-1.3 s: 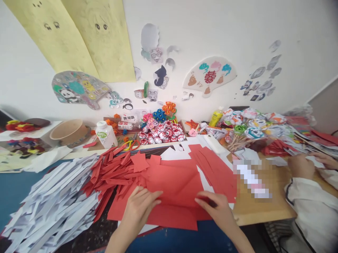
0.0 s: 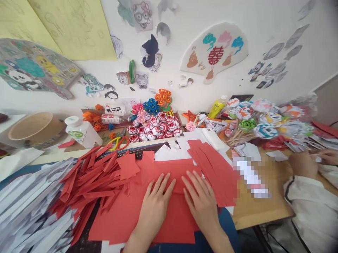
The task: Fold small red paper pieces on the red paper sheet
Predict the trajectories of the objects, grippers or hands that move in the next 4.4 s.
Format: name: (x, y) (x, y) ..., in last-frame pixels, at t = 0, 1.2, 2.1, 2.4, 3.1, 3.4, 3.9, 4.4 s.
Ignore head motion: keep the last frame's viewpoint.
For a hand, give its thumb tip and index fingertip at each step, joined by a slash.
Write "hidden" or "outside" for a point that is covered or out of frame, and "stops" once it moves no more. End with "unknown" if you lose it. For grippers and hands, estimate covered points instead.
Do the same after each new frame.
left hand: (163, 195)/(176, 181) (173, 200)/(182, 186) (161, 206)/(167, 188) (160, 206)/(165, 188) (161, 204)/(165, 188) (160, 203)/(165, 188) (160, 201)/(165, 189) (161, 196)/(165, 191)
right hand: (188, 188)/(183, 176) (184, 192)/(181, 177) (185, 190)/(180, 179) (175, 189)/(176, 190) (189, 194)/(200, 203) (201, 195)/(211, 204) (207, 199)/(212, 206) (214, 189)/(212, 180)

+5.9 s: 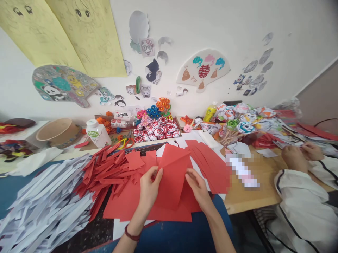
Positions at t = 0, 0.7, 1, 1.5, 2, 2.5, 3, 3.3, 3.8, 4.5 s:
red paper sheet: (172, 174) (172, 177) (172, 178) (174, 178) (170, 184) (168, 173) (159, 171) (161, 172) (169, 165) (165, 178)
left hand: (162, 170)/(163, 175) (167, 177)/(170, 181) (154, 183)/(156, 188) (166, 173)/(169, 177) (162, 176)/(166, 184) (149, 169)/(151, 173) (146, 163)/(149, 165) (149, 165)/(152, 169) (167, 176)/(162, 158) (148, 169)/(146, 178)
right hand: (188, 173)/(185, 170) (177, 169)/(175, 174) (191, 159)/(188, 165) (181, 167)/(179, 171) (177, 178)/(179, 180) (193, 163)/(194, 167) (180, 160)/(176, 159) (177, 158)/(177, 151) (179, 157)/(185, 165) (181, 153)/(187, 153)

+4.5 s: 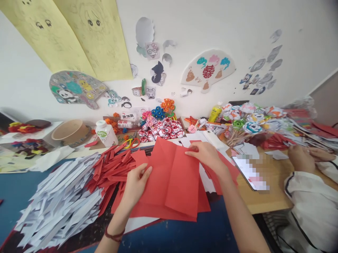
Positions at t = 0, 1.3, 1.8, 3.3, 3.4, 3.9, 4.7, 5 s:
red paper sheet: (170, 177) (170, 199) (171, 199) (171, 194) (171, 194) (170, 191) (169, 190) (169, 185)
red paper half sheet: hidden hidden hidden (193, 197) (193, 197) (192, 184) (193, 183) (192, 179)
left hand: (153, 167)/(151, 176) (167, 165)/(168, 168) (167, 163)/(168, 167) (154, 170)/(152, 179) (155, 170)/(153, 181) (156, 172)/(153, 184) (158, 178)/(152, 190) (159, 178)/(152, 189)
right hand: (185, 152)/(191, 153) (171, 165)/(172, 169) (169, 165)/(169, 168) (176, 157)/(176, 159) (176, 157)/(176, 160) (176, 160)/(177, 164) stops

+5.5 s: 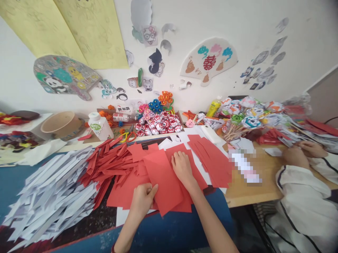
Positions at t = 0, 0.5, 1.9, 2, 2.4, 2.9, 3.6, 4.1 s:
red paper sheet: (163, 181) (159, 183) (167, 155) (165, 154) (160, 151) (161, 151) (160, 154) (162, 154)
red paper half sheet: (187, 172) (187, 173) (186, 183) stops
left hand: (158, 184)/(150, 199) (158, 197)/(149, 212) (157, 168)/(164, 149) (163, 166)/(158, 143) (158, 147)/(157, 144) (158, 148)/(157, 145) (151, 142)/(151, 147) (150, 148)/(149, 156)
right hand: (174, 157)/(175, 161) (174, 156)/(174, 160) (171, 148)/(173, 138) (169, 146)/(173, 136) (169, 144)/(169, 139) (170, 145)/(170, 144) (169, 148)/(170, 147) (171, 147)/(172, 147)

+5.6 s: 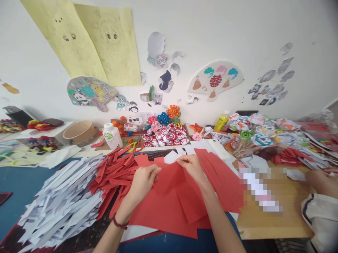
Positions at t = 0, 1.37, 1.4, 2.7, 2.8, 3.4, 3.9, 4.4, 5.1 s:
red paper sheet: (169, 177) (171, 192) (170, 191) (174, 179) (170, 175) (170, 189) (169, 190) (161, 184) (163, 190)
left hand: (159, 168)/(159, 177) (165, 175)/(166, 181) (164, 175)/(165, 181) (156, 174)/(160, 164) (156, 172)/(160, 169) (165, 172)/(166, 171) (167, 172)/(168, 176) (158, 172)/(155, 173) (153, 189)/(149, 189)
right hand: (178, 160)/(176, 164) (178, 178)/(175, 183) (179, 178)/(177, 183) (182, 170)/(191, 173) (180, 170)/(184, 169) (169, 171)/(173, 179) (169, 172)/(171, 180) (176, 167)/(176, 167) (177, 167)/(177, 170)

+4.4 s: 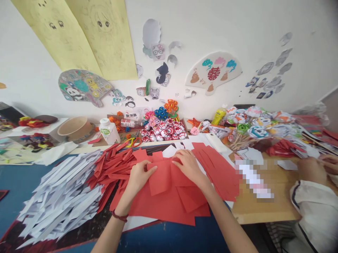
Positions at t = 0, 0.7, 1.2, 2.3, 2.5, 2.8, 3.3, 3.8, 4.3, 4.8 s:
red paper sheet: (160, 177) (162, 183) (170, 182) (170, 169) (166, 171) (166, 172) (167, 177) (167, 181) (170, 173) (170, 171)
left hand: (156, 166)/(153, 167) (152, 182)/(148, 182) (163, 175)/(156, 181) (165, 169)/(166, 159) (164, 164)/(164, 159) (164, 165)/(166, 163) (163, 161)/(164, 165) (165, 163)/(165, 169) (165, 170)/(164, 177) (165, 164)/(166, 165)
right hand: (174, 160)/(174, 161) (175, 161)/(175, 164) (184, 159)/(185, 157) (173, 159)/(171, 158) (172, 161)/(169, 158) (171, 162)/(168, 158) (172, 164)/(168, 165) (168, 163)/(168, 166) (174, 157)/(174, 159) (175, 157)/(175, 162)

